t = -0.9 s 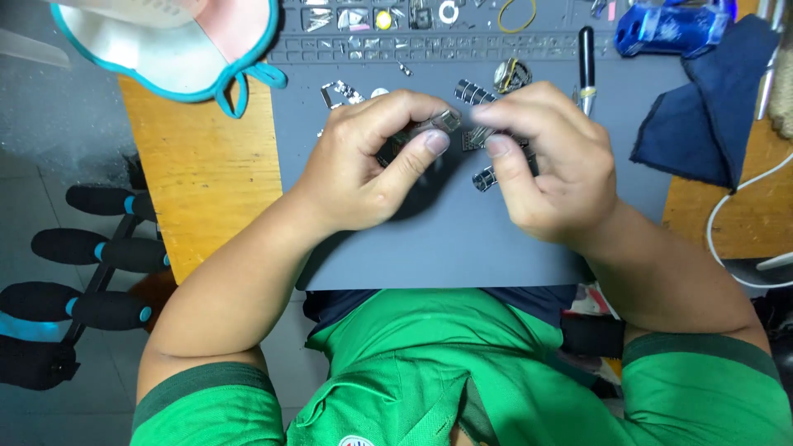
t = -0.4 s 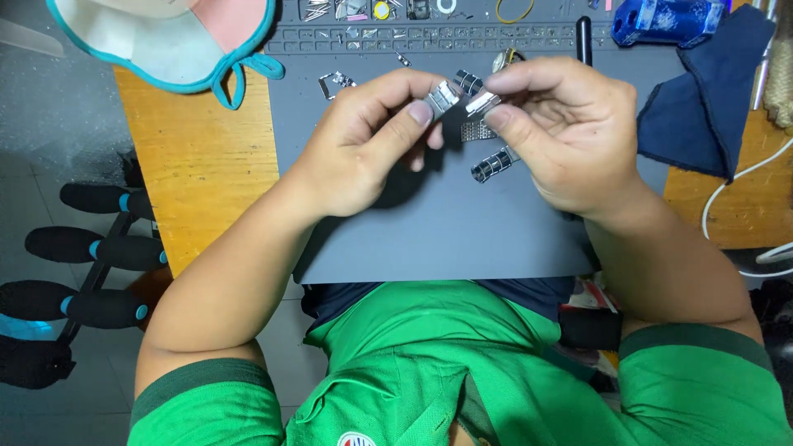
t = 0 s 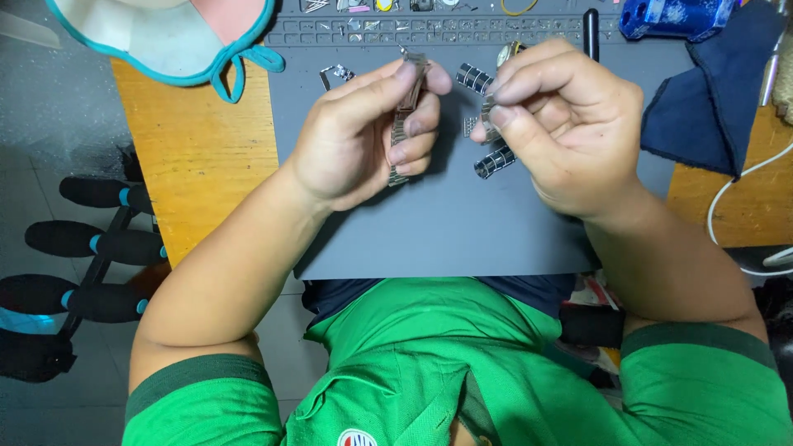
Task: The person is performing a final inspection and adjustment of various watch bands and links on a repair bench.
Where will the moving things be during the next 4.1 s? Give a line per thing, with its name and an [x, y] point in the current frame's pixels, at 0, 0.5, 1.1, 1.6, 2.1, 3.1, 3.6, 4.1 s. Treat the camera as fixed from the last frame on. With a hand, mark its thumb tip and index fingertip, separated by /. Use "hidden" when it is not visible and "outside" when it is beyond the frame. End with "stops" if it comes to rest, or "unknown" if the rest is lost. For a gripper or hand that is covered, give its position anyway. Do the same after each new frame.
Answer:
silver steel link watch band: [403, 118] [437, 129] [454, 133] [453, 136] [452, 122] [413, 91] [394, 81] [375, 71]
short steel watch band section: [489, 114] [474, 147] [506, 116] [509, 129] [514, 117] hidden hidden hidden
silver fine-link watch band: [476, 126] [476, 126] [476, 126] [476, 126] [476, 126] [476, 126] [476, 126] [516, 108]
left hand: [407, 74]/[444, 87] [427, 84]/[479, 85] [470, 139]/[501, 120] [461, 147]/[487, 140] [466, 139]/[485, 94] [407, 61]/[422, 36] unknown
right hand: [496, 106]/[505, 100] [452, 137]/[464, 134] [466, 106]/[481, 107] [470, 125]/[463, 108] [476, 110]/[488, 102] [505, 89]/[498, 97] [497, 134]/[477, 97] [511, 80]/[513, 72]

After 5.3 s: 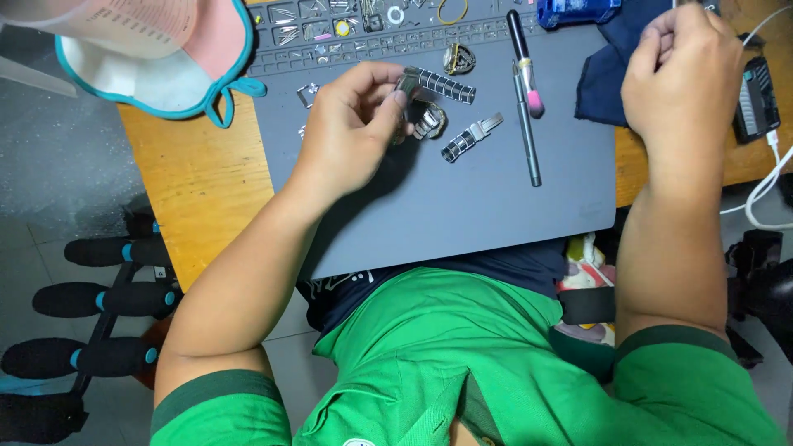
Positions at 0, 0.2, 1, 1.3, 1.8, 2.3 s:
silver steel link watch band: [404, 99] [387, 94] [437, 75] [398, 45] [372, 43] [370, 53]
navy blue cloth: [610, 74] [614, 70] [450, 170] [425, 174] [427, 160] hidden
left hand: [402, 95]/[408, 84] [385, 76]/[387, 61] [438, 91]/[438, 73] [388, 53]/[381, 42] [360, 27]/[355, 24] [356, 41]/[346, 44]
right hand: [660, 33]/[656, 49] [636, 43]/[644, 38] [473, 135]/[437, 107] [410, 83]/[421, 20] [434, 162]/[419, 119] unknown

